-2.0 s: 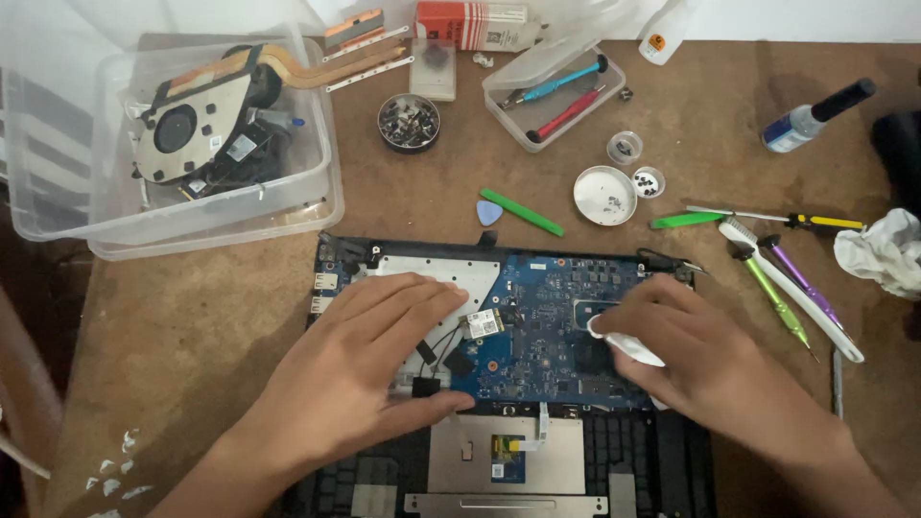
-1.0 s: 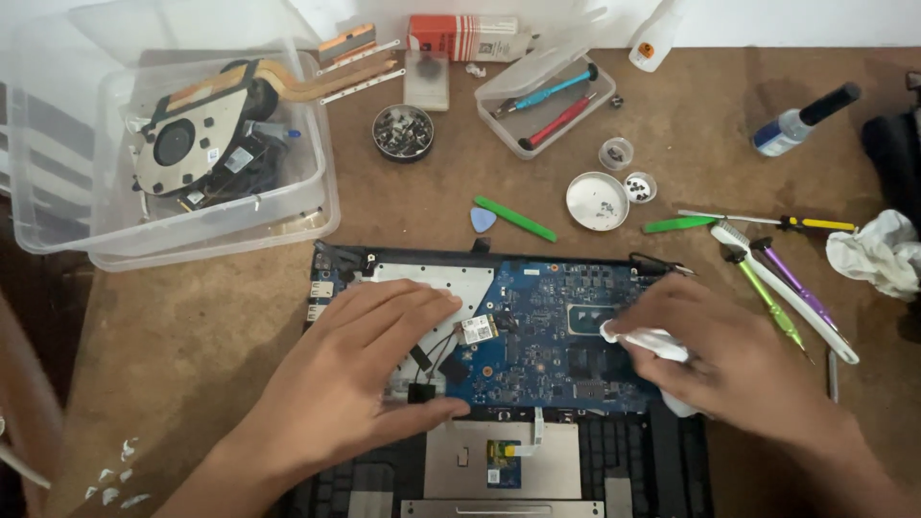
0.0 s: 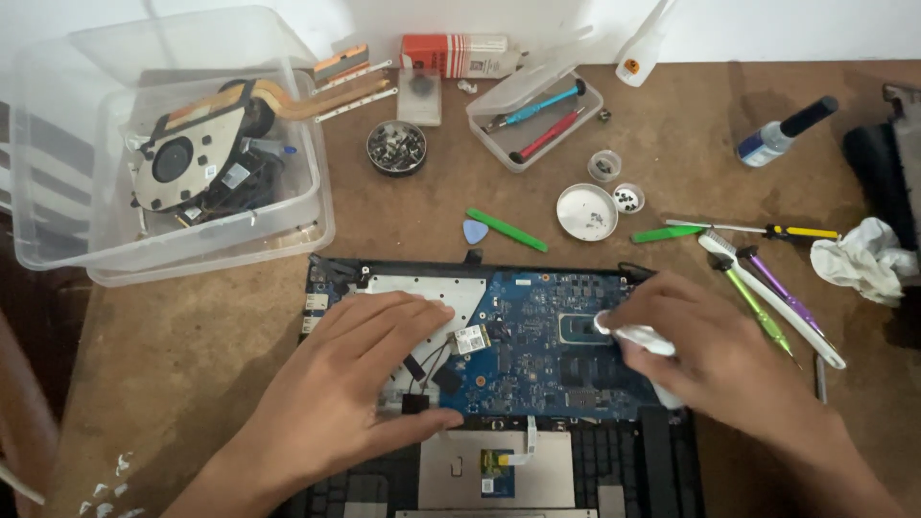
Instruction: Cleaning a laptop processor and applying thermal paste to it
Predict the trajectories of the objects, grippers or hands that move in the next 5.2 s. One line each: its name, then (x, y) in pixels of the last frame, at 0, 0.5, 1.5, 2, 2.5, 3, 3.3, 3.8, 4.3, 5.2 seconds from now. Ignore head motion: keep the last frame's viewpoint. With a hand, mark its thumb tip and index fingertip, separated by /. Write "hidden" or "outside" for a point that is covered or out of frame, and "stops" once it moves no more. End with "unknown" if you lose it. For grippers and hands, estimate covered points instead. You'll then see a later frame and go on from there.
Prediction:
white tissue wipe: (643, 338) (659, 336) (617, 343) (649, 321) (661, 320) (637, 336) (634, 329) (632, 329) (630, 338) (614, 346)
right hand: (626, 351)/(606, 326) (636, 342)/(618, 319) (593, 346)/(590, 326) (623, 325)/(607, 308) (633, 322)/(620, 310) (612, 346)/(603, 328) (614, 339)/(594, 318) (617, 340)/(597, 320) (610, 346)/(596, 328) (595, 353)/(577, 337)

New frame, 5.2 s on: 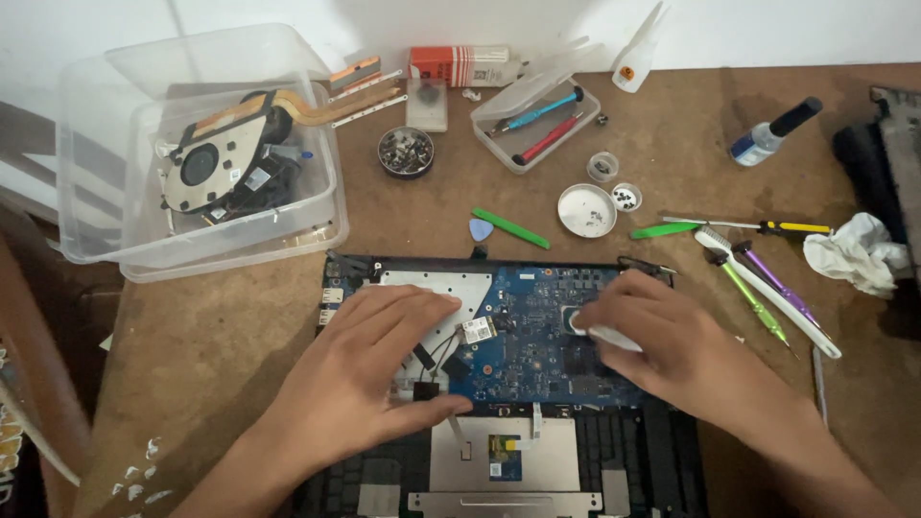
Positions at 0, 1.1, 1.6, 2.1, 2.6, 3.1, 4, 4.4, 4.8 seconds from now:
white tissue wipe: (614, 338) (596, 330) (631, 328) (652, 322) (738, 391) (757, 435) (638, 353) (656, 403) (609, 340)
right hand: (596, 345)/(579, 331) (586, 338)/(569, 318) (616, 340)/(588, 316) (640, 328)/(618, 306) (708, 312)/(705, 279) (743, 392)/(709, 346) (617, 349)/(597, 334) (612, 343)/(583, 332) (594, 347)/(579, 332)

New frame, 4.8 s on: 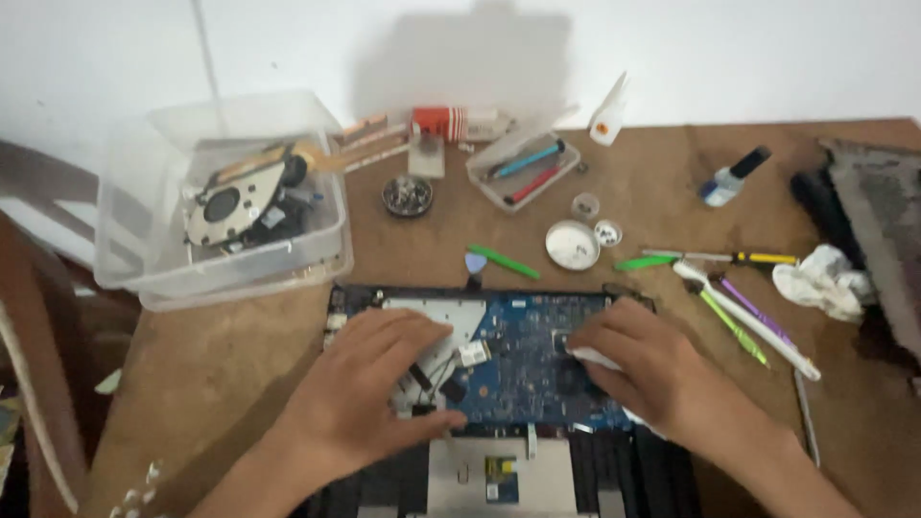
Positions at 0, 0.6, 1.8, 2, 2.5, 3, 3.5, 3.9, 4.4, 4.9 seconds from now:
white tissue wipe: (597, 358) (594, 356) (601, 350) (599, 349) (621, 334) (597, 350) (597, 353) (642, 332) (609, 349) (624, 359)
right hand: (583, 365)/(569, 352) (583, 361)/(567, 351) (587, 356)/(568, 340) (586, 354)/(566, 340) (603, 344)/(589, 329) (585, 355)/(572, 341) (580, 357)/(572, 347) (616, 337)/(600, 322) (591, 354)/(578, 342) (614, 363)/(600, 345)

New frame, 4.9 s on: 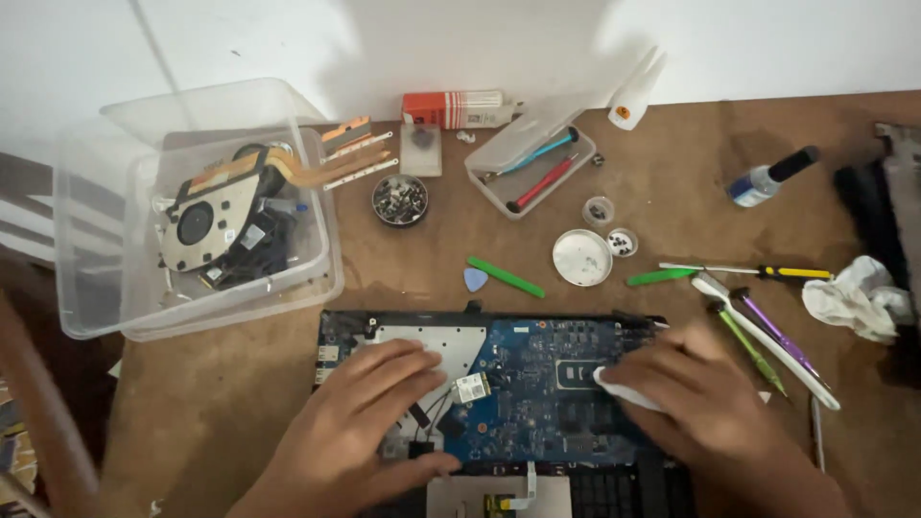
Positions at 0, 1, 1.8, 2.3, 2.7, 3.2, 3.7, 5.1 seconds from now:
white tissue wipe: (630, 394) (598, 376) (613, 375) (625, 376) (732, 405) (645, 409) (609, 408) (586, 386)
left hand: (457, 463)/(443, 377) (468, 477)/(438, 380) stops
right hand: (619, 396)/(606, 378) (587, 382)/(574, 366) (602, 377)/(592, 362) (611, 379)/(596, 369) (712, 367)/(702, 348) (637, 413)/(617, 386) (607, 406)/(587, 389) (571, 387)/(560, 372)

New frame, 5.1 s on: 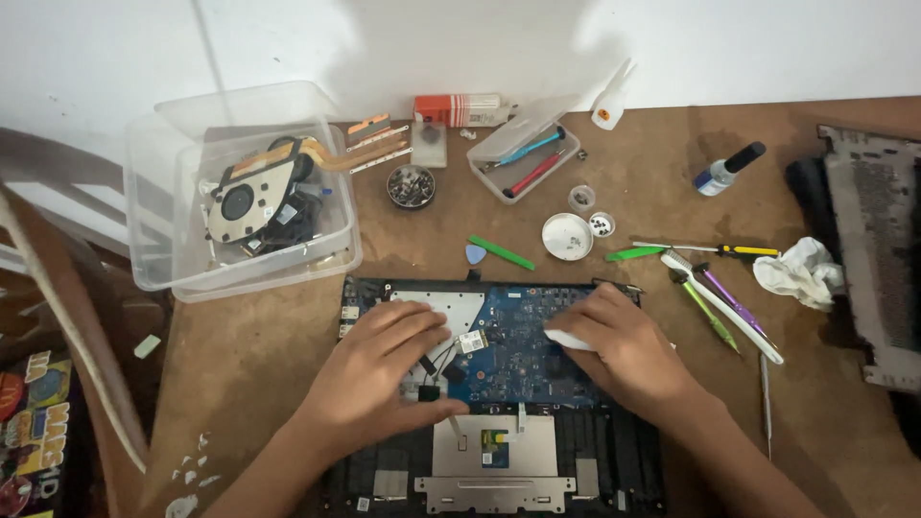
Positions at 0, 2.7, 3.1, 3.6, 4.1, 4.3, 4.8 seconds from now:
white tissue wipe: (570, 340) hidden (762, 304) (771, 298) (811, 357) stops
thermal paste syringe: hidden hidden hidden hidden (354, 238) (575, 358) (604, 347)
cooling fan with copper heatsink: (263, 189) (263, 189) (289, 153) (272, 165) (245, 191) stops
small blue syringe cap: (327, 191) hidden hidden hidden (251, 261) hidden hidden
left hand: (469, 410)/(449, 332) (322, 197)/(307, 174) (312, 205)/(299, 185) (307, 217)/(313, 185) (286, 264)/(271, 220) (494, 399)/(487, 348) (518, 378)/(512, 361)
right hand: (558, 340)/(548, 329) (728, 294)/(731, 274) (749, 315)/(758, 283) (770, 305)/(764, 286) (685, 346)/(677, 321) (654, 432)/(602, 318) (618, 350)/(688, 295)

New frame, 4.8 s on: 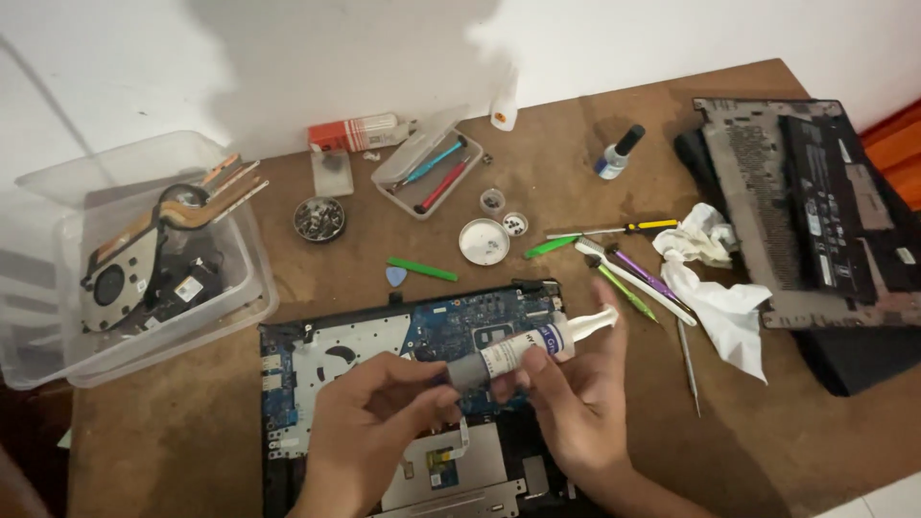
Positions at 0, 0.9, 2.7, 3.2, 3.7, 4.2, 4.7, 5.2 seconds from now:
thermal paste syringe: (527, 350) (524, 314) (588, 286) (546, 262) (517, 275) (522, 285) (504, 292) (494, 300)
left hand: (452, 396)/(444, 379) (447, 358)/(455, 391) (352, 377)/(356, 362) (355, 366)/(357, 351) (353, 364)/(354, 353) (354, 365)/(351, 362) stops
right hand: (535, 352)/(594, 285) (498, 335)/(579, 251) (629, 266)/(640, 302) (574, 231)/(556, 282) (537, 249)/(536, 297) (551, 262)/(540, 300) (529, 274)/(518, 316) (508, 286)/(508, 327)

